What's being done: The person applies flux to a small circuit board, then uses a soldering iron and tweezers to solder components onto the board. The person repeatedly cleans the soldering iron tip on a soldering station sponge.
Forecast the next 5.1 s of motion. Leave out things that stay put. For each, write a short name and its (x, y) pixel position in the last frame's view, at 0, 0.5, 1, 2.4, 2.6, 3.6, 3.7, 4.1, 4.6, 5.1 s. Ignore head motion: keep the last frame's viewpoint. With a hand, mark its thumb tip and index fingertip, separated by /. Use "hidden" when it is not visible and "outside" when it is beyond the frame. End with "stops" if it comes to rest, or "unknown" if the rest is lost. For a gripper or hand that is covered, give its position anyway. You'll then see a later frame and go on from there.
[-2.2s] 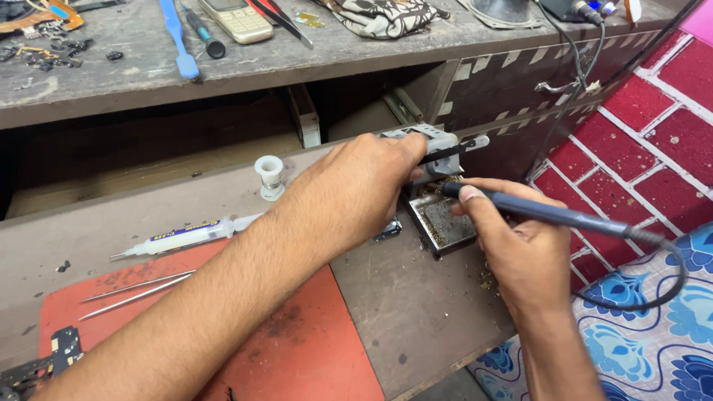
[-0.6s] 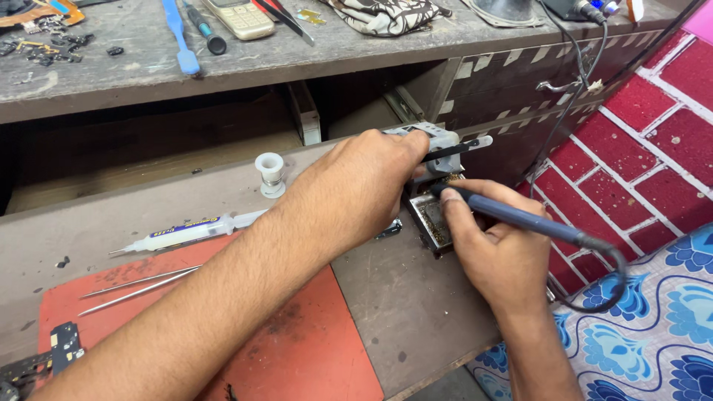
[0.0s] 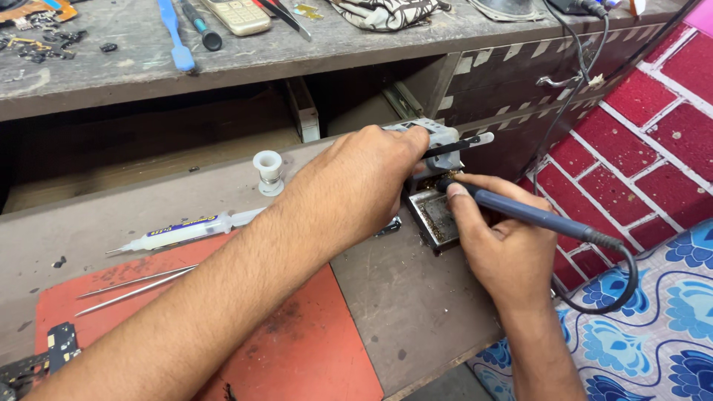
blue-grey soldering iron: (519, 212) (530, 208) (533, 215) (448, 199) stops
black tweezers: (448, 148) (451, 147) (451, 148) (280, 159) (277, 160) (295, 177) stops
small white solder wire spool: (269, 173) (269, 173) (269, 173) (270, 184) (269, 183) (297, 195) stops
left hand: (398, 173)/(405, 156) (396, 172)/(406, 157) (400, 173)/(408, 161) (271, 172)/(270, 158) (266, 173)/(265, 158) (286, 189)/(293, 165) stops
right hand: (457, 186)/(458, 175) (458, 188)/(453, 182) (469, 185)/(466, 175) (384, 192)/(375, 183) (386, 193)/(378, 182) (394, 188)/(389, 189) stops

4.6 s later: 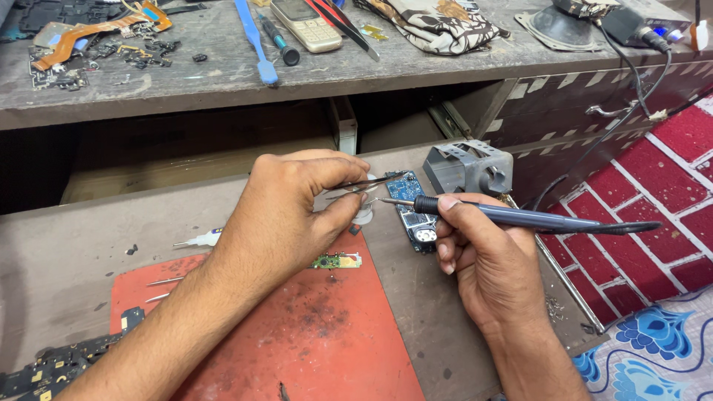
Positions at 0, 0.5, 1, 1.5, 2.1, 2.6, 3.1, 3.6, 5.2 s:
black tweezers: (361, 185) (361, 184) (363, 183) (363, 183) (363, 183) (361, 179) (363, 181) (363, 181) (330, 169)
small white solder wire spool: (364, 203) (363, 203) (363, 203) (362, 204) (361, 205) (360, 203) (361, 205) (360, 205) (326, 189)
left hand: (357, 197)/(363, 175) (358, 196)/(362, 171) (357, 196)/(362, 174) (358, 196)/(361, 174) (354, 198)/(357, 175) (353, 195)/(355, 173) (353, 196)/(358, 174) (356, 195)/(359, 174) (324, 182)/(326, 161)

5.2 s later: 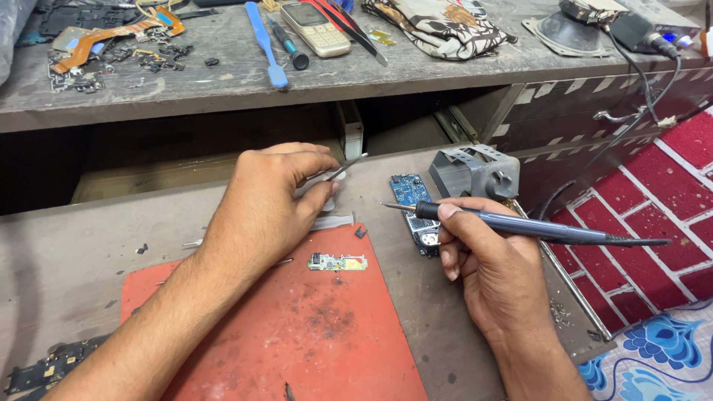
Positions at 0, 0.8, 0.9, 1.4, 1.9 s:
blue-grey soldering iron: (509, 224) (505, 230) (498, 236) (467, 271) (468, 261)
black tweezers: (338, 172) (310, 138) (304, 164) (276, 217) (275, 220)
left hand: (331, 184)/(334, 164) (312, 173)/(303, 156) (313, 198)/(304, 184) (294, 239)/(290, 226) (295, 241)/(291, 229)
right hand: (452, 210)/(441, 205) (446, 216)/(438, 200) (436, 227)/(428, 206) (390, 265)/(385, 251) (385, 260)/(378, 253)

